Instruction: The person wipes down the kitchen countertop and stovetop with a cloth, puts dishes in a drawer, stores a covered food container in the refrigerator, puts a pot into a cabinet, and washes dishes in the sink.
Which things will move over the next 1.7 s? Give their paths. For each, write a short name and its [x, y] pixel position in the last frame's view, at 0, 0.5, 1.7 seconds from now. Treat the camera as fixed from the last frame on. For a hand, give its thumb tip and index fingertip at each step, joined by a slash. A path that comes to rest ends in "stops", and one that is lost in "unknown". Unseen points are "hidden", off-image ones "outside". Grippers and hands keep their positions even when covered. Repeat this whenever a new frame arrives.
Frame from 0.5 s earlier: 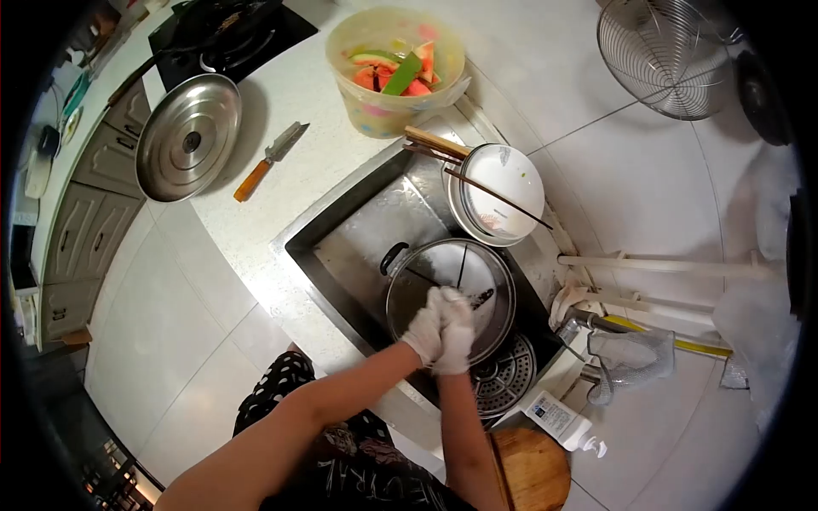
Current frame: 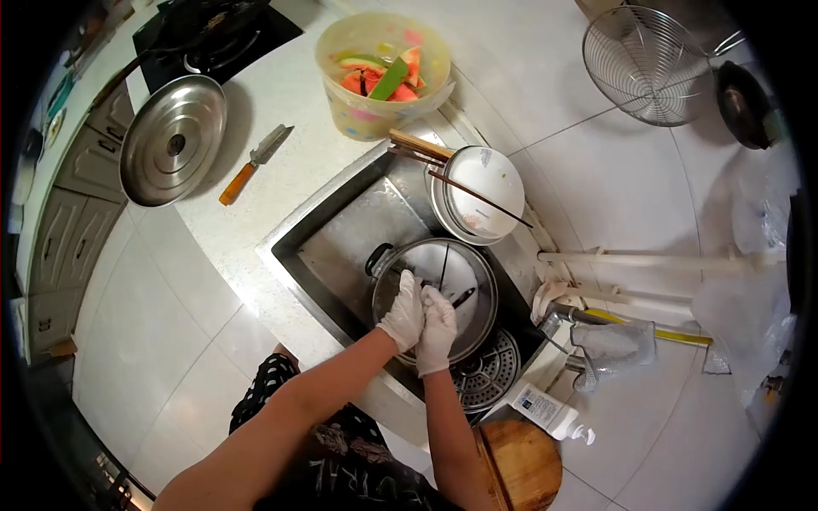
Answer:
left hand: [405, 278]/[428, 276] [436, 328]/[440, 303] unknown
right hand: [432, 306]/[431, 292] [464, 299]/[458, 305] unknown

